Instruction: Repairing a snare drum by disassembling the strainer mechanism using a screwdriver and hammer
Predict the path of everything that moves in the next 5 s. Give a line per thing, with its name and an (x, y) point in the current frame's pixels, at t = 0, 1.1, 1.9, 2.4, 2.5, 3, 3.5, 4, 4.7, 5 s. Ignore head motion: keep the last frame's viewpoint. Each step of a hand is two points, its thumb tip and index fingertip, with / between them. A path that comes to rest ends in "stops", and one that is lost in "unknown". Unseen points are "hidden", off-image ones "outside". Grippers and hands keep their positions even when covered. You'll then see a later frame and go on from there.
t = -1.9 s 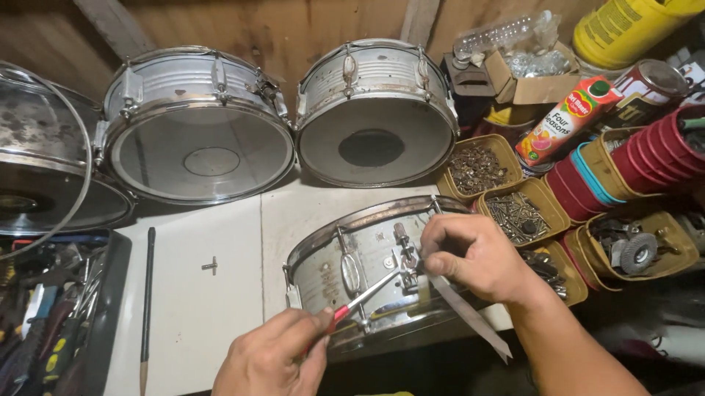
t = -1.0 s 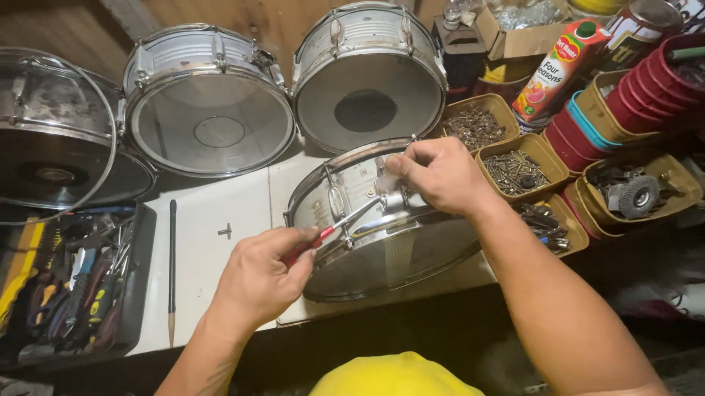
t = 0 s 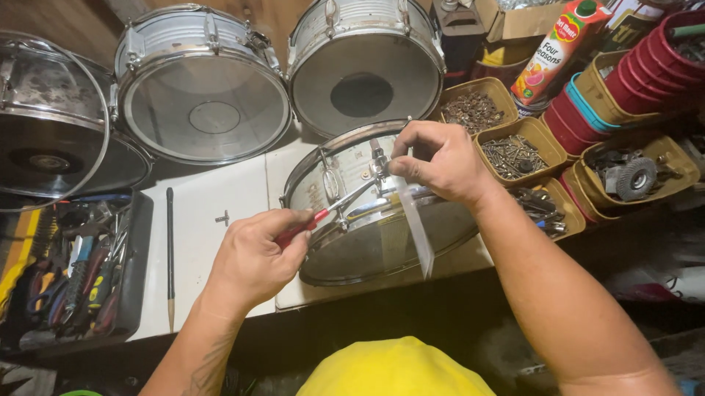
silver snare drum: (380, 205) (380, 205) (380, 205) (380, 205) (380, 205) (380, 205) (391, 200) (395, 200) (395, 203) (398, 208)
red-handled screwdriver: (323, 215) (320, 218) (320, 216) (317, 218) (317, 219) (317, 219) (258, 231) (287, 213) (348, 297) (311, 251)
translucent plastic snare strap: (416, 229) (404, 178) (407, 161) (417, 204) (418, 208) (414, 207) (427, 246) (418, 228) (441, 198) (468, 178)
left hand: (304, 234)/(314, 219) (302, 239)/(310, 224) (301, 237)/(310, 220) (299, 239)/(308, 224) (299, 239)/(308, 223) (299, 239)/(308, 223) (251, 258)/(260, 234) (309, 237)/(294, 216) (348, 319)/(347, 296) (325, 274)/(317, 262)
right hand: (384, 164)/(393, 159) (391, 153)/(384, 157) (396, 159)/(388, 160) (399, 172)/(390, 166) (400, 174)/(390, 167) (399, 174)/(389, 165) (422, 182)/(419, 173) (440, 191)/(431, 184) (455, 204)/(465, 194) (468, 188)/(467, 177)

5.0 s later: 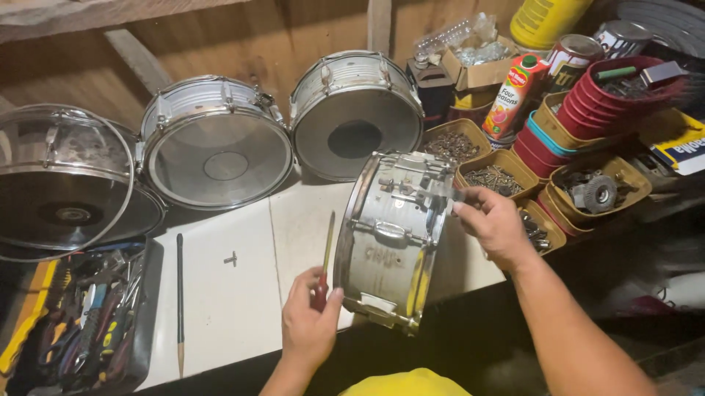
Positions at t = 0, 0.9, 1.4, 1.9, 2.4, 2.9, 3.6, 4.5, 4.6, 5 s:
silver snare drum: (397, 236) (399, 243) (410, 242) stops
red-handled screwdriver: (324, 273) (351, 283) (363, 312) (300, 256) (356, 173) (463, 109) (460, 110) (481, 110) stops
translucent plastic snare strap: (454, 200) (444, 192) (441, 185) (442, 186) (438, 188) (444, 195) (440, 191) (443, 189) (444, 188) (438, 191)
left hand: (338, 292)/(330, 284) (363, 301)/(349, 300) (379, 326)/(369, 322) (308, 294)/(301, 265) (356, 165)/(343, 124) (449, 98)/(462, 29) (457, 91)/(465, 29) (506, 66)/(523, 44) (530, 39)/(523, 50) (539, 19)/(515, 51)
right hand: (455, 207)/(453, 199) (459, 202)/(449, 190) (457, 190)/(447, 180) (457, 190)/(447, 179) (450, 193)/(441, 181) (451, 202)/(439, 188) (449, 198)/(434, 187) (450, 192)/(435, 191) (452, 192)/(434, 190) (445, 195)/(433, 187)

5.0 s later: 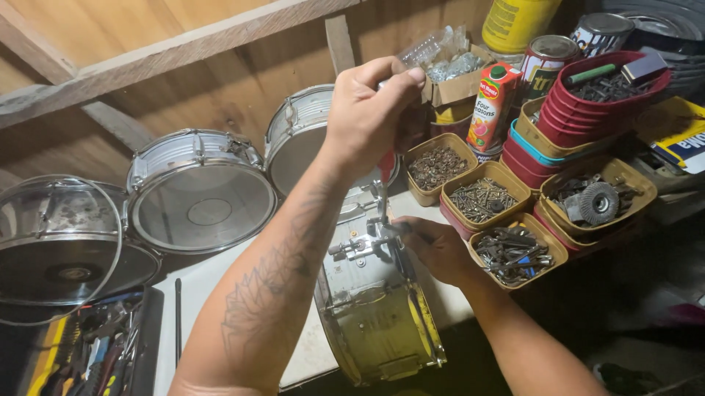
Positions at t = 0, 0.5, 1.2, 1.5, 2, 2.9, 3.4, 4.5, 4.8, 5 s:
red-handled screwdriver: (387, 165) (376, 190) (407, 128) (414, 129) (401, 153) (352, 181) (355, 181) (336, 170) (336, 168) (341, 173)
left hand: (422, 71)/(408, 104) (390, 72)/(390, 104) (424, 125)/(419, 91) (433, 136)/(423, 84) (432, 133)/(399, 113) (358, 146)/(328, 98) (356, 149)/(324, 105) (360, 159)/(320, 119) (360, 160)/(322, 119) (372, 166)/(332, 123)

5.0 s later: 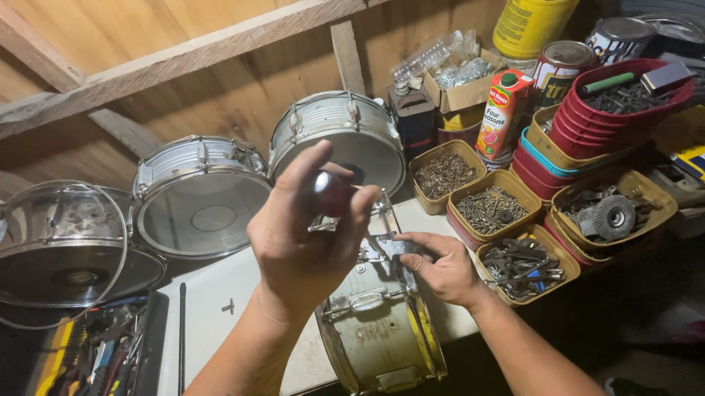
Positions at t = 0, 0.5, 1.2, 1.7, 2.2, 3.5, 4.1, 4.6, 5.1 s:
silver snare drum: (372, 299) (370, 297) (374, 296) (381, 304) (383, 313) (368, 305) (368, 310) (370, 318) (373, 322)
red-handled screwdriver: (336, 200) (377, 161) (381, 149) (391, 165) (403, 190) (405, 176) (422, 190) (396, 195) (403, 202)
left hand: (369, 192)/(326, 149) (367, 171)/(396, 104) (386, 171)/(401, 99) (392, 179)/(396, 121) (398, 194)/(413, 136) (457, 189)/(423, 191) (466, 185)/(436, 197) (436, 172)/(415, 185) (444, 196)/(435, 156)
right hand: (401, 259)/(396, 240) (407, 247)/(398, 227) (412, 243)/(405, 232) (409, 246)/(402, 235) (412, 247)/(406, 235) (413, 266)/(410, 251) (411, 274)/(423, 293) (415, 279)/(410, 276) (418, 268)/(418, 265)

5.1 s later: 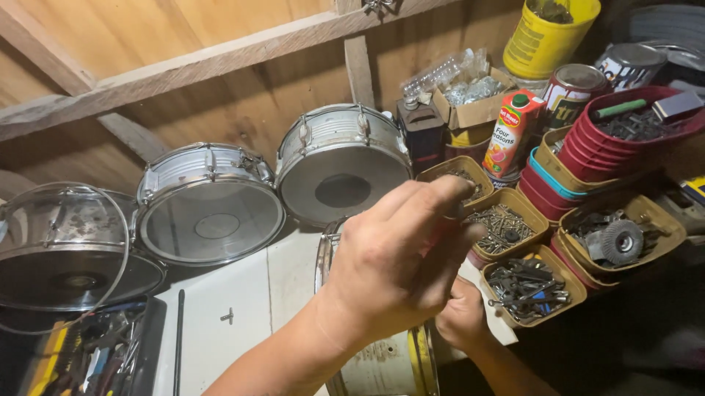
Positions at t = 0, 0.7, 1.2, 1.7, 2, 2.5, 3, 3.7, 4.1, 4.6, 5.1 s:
silver snare drum: (379, 341) (375, 313) (382, 309) (373, 314) (373, 319) (373, 319) (372, 315) (379, 314) (384, 308) (381, 311) (385, 326)
red-handled screwdriver: (433, 235) (259, 327) (257, 353) (248, 373) (249, 382) hidden hidden hidden (349, 288) (377, 186) (424, 153)
left hand: (476, 232)/(469, 191) (387, 296)/(384, 244) (388, 295)/(369, 255) (377, 305)/(361, 256) (377, 309)/(360, 258) (376, 310)/(355, 256) (368, 324)/(351, 269) (375, 309)/(350, 261) (377, 302)/(352, 255) (405, 180)/(407, 177) (470, 138)/(446, 152)
right hand: (427, 287)/(427, 284) (426, 272)/(417, 258) (435, 267)/(423, 254) (428, 263)/(434, 269) (428, 271)/(443, 283) (430, 274)/(432, 290) (428, 290)/(410, 280) (425, 271)/(422, 288) (420, 269)/(408, 264) (415, 266)/(409, 274) (422, 272)/(420, 296)

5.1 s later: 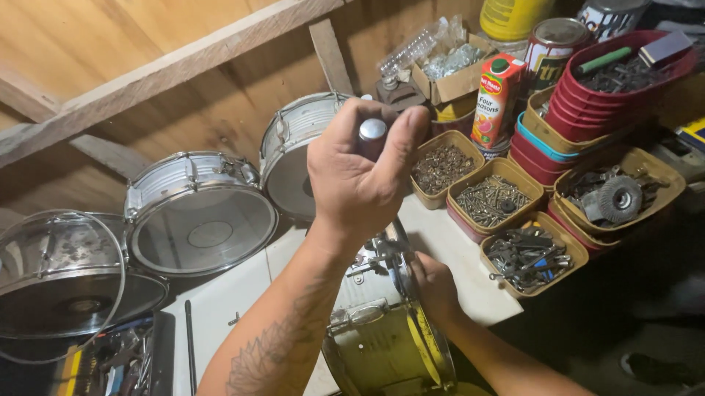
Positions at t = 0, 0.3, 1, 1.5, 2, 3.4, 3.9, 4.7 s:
red-handled screwdriver: (372, 139) (382, 134) (390, 131) (424, 131) (390, 212) hidden hidden hidden
left hand: (418, 116)/(397, 134) (426, 108)/(401, 135) (438, 115)/(409, 138) (468, 125)/(435, 121) (455, 125)/(442, 147) (436, 93)/(410, 134) (459, 109)/(421, 149) (377, 92)/(380, 138)

